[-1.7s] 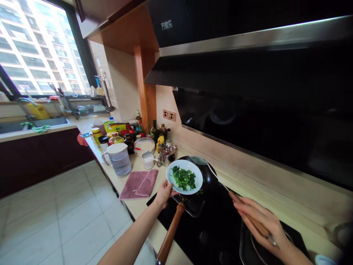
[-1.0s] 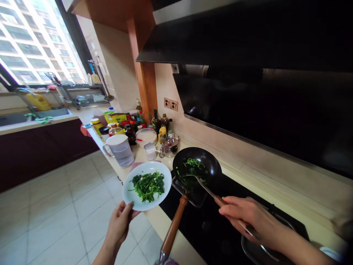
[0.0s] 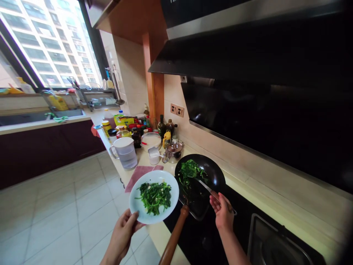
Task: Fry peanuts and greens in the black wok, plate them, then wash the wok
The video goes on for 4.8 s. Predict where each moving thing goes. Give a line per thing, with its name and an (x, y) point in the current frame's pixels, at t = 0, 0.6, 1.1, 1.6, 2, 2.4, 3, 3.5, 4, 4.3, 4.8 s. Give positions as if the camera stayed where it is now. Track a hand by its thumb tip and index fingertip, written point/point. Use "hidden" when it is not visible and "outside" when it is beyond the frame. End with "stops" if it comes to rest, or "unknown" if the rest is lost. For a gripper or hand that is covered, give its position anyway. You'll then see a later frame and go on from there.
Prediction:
black wok with wooden handle: (200, 177) (200, 177) (200, 177) (200, 177) (200, 177) (200, 177) (200, 177) (195, 183) (194, 174) (201, 176) (224, 192)
metal spatula with wooden handle: (208, 189) (230, 194) (239, 204) (249, 217) outside (299, 262) (265, 233) (221, 181) (221, 185) (226, 194) (227, 189)
white serving plate for greens: (154, 197) (186, 178) (191, 178) (198, 188) (233, 239) (232, 239) (231, 234) stops
fried leafy greens: (190, 171) (197, 169) (193, 176) (199, 187) (234, 238) (233, 238) (231, 233) stops
left hand: (142, 210)/(140, 212) (178, 186)/(175, 186) (181, 186)/(179, 187) (187, 196)/(185, 197) (217, 241)/(213, 244) (225, 243)/(219, 244) (209, 235)/(209, 239) (181, 226)/(185, 233) (182, 222)/(182, 232) (188, 229)/(182, 226) (196, 256)/(187, 249)
right hand: (221, 195)/(220, 194) (251, 208)/(249, 203) unknown

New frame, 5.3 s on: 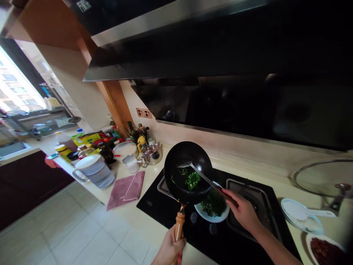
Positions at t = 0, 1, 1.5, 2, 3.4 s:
black wok with wooden handle: (188, 172) (194, 173) stops
metal spatula with wooden handle: (211, 183) (239, 207) (238, 200) (232, 202) (230, 201)
left hand: (189, 238)/(183, 235) (196, 238)/(193, 230) (196, 242)/(193, 232) (196, 244)/(192, 229) (193, 239)/(190, 229)
right hand: (229, 200)/(223, 191) (265, 232)/(257, 219) (261, 213)/(251, 204) (252, 218)/(243, 209) (256, 226)/(245, 215)

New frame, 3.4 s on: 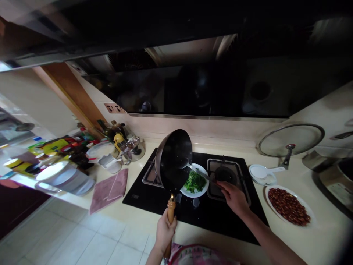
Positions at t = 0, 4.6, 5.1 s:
metal spatula with wooden handle: (206, 177) hidden outside

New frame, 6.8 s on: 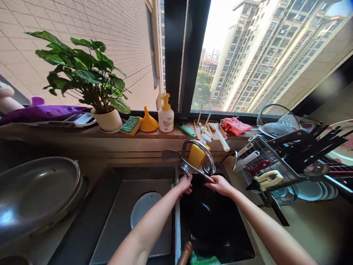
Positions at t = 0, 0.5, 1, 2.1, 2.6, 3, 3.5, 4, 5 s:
metal spatula with wooden handle: (193, 168) (192, 166) (199, 177) (216, 215) (236, 223) (223, 228) (215, 215) (231, 225) (227, 218)
left hand: (193, 176)/(194, 180) (191, 172)/(195, 177) (211, 180)/(212, 184) outside outside outside outside outside outside
right hand: (206, 184)/(212, 186) (203, 183)/(206, 184) (210, 193)/(213, 197) (226, 226)/(229, 227) (244, 231)/(248, 240) (246, 244)/(244, 245) (222, 234)/(219, 224) (232, 230)/(235, 234) (228, 219)/(232, 226)

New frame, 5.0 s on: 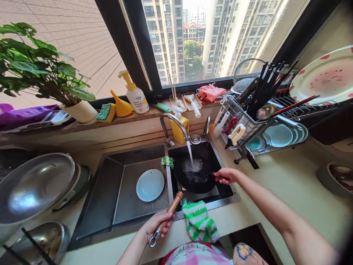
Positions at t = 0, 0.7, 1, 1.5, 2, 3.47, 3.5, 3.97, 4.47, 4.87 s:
metal spatula with wooden handle: (210, 173) (192, 181) (178, 173) (178, 176) (184, 169) (175, 187) (175, 187) (177, 190) (183, 174) (158, 177)
green and white striped dishcloth: (200, 221) (200, 221) (200, 221) (200, 221) (200, 221) (205, 179) (201, 177) (192, 159) (179, 176) (165, 194)
left hand: (174, 212)/(174, 216) (196, 180)/(196, 187) (176, 182)/(174, 184) (171, 193)/(168, 197) (183, 177)/(183, 183) (164, 208)/(164, 210) (164, 209)/(164, 211) (160, 220)/(164, 215) (182, 197)/(183, 196) (164, 202)/(163, 196)
right hand: (210, 174)/(214, 178) (199, 198)/(196, 192) (216, 212)/(213, 213) (206, 176)/(204, 177) (179, 145)/(177, 143) (206, 182)/(204, 175) (202, 180)/(200, 174) (195, 154)/(195, 155) unknown

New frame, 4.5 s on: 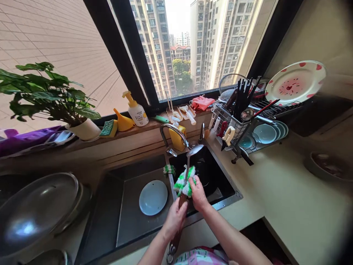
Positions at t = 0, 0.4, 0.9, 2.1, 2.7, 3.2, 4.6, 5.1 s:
black wok with wooden handle: (201, 177) (201, 177) (191, 176) (200, 179) (197, 176) hidden (198, 187) (198, 187)
metal spatula with wooden handle: (186, 179) (163, 185) (134, 196) (140, 193) (142, 197) (155, 196) (193, 209) (189, 216)
green and white striped dishcloth: (181, 183) (171, 201) (143, 223) (139, 216) (143, 219) (160, 220) hidden hidden
left hand: (188, 201)/(188, 201) (172, 207)/(169, 203) (143, 229)/(141, 224) (140, 223)/(144, 218) (143, 228)/(147, 222) (158, 231)/(158, 221) (202, 201)/(205, 202) (197, 210)/(201, 213)

